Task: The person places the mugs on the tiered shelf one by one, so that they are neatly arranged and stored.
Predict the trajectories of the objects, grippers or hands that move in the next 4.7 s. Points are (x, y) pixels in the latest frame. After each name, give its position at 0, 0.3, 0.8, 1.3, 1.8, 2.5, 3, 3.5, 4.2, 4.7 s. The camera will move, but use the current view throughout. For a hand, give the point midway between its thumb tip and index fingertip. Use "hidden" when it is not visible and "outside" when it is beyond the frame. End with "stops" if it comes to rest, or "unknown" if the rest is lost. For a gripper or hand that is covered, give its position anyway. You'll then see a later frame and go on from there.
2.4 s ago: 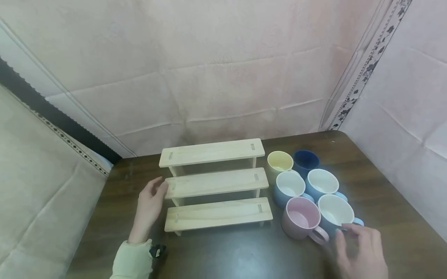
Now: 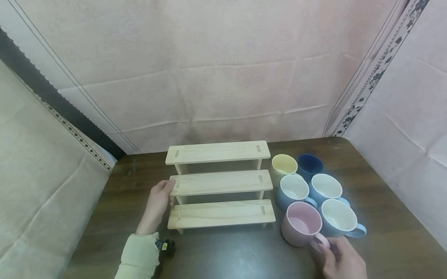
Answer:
pink mug: (301, 224) (302, 222) (301, 216) (293, 201) (263, 178) (238, 147) (226, 143) (217, 139) (205, 138) (201, 139)
right hand: (321, 245) (322, 243) (327, 235) (319, 216) (286, 189) (258, 156) (244, 149) (233, 144) (222, 144) (218, 145)

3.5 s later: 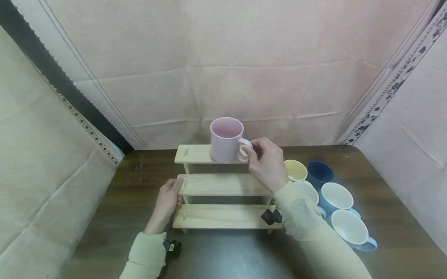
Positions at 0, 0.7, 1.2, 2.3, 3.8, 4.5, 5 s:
pink mug: (227, 140) (215, 139) (211, 140) (207, 141) stops
right hand: (244, 147) (233, 146) (229, 147) (224, 150) (256, 158) (364, 207) (371, 231)

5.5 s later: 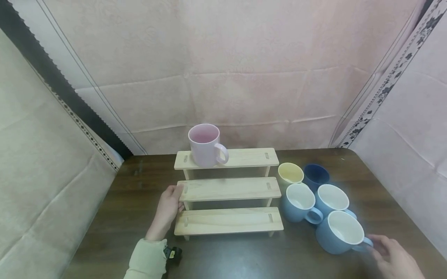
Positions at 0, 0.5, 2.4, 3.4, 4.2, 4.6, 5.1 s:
light blue mug with white interior: (340, 232) (342, 234) (358, 225) (331, 178) (293, 155) (278, 147) (270, 143)
right hand: (366, 242) (365, 247) (388, 243) (357, 193) (317, 163) (299, 154) (289, 149)

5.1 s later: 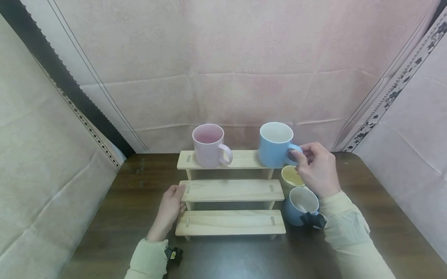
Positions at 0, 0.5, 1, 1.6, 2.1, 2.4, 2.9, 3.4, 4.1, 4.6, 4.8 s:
light blue mug with white interior: (275, 145) (265, 144) (258, 144) stops
right hand: (294, 152) (284, 150) (276, 150) (274, 151) (273, 153) (279, 156) (297, 178) (319, 202) (325, 219) stops

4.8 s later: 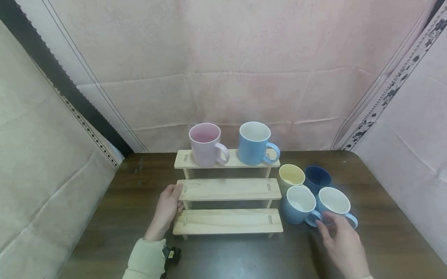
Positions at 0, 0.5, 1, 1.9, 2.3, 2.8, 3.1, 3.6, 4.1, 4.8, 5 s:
light blue mug with white interior: (299, 205) (299, 205) (299, 206) (302, 206) (303, 205) (305, 202) (297, 201) (285, 198) (258, 193) (220, 183) (216, 180)
right hand: (319, 219) (317, 221) (317, 222) (319, 223) (323, 224) (327, 222) (322, 220) (310, 216) (281, 207) (241, 195) (235, 193)

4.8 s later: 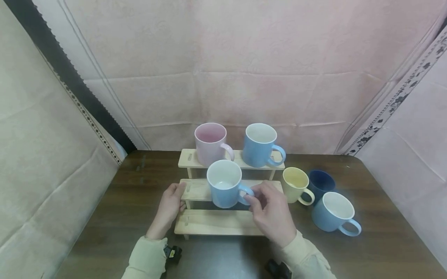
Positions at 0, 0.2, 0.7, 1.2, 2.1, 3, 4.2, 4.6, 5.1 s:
light blue mug with white interior: (224, 184) (220, 181) (212, 182) stops
right hand: (244, 197) (239, 195) (231, 195) (227, 195) (229, 199) (351, 213) (356, 227) (356, 230) (352, 232)

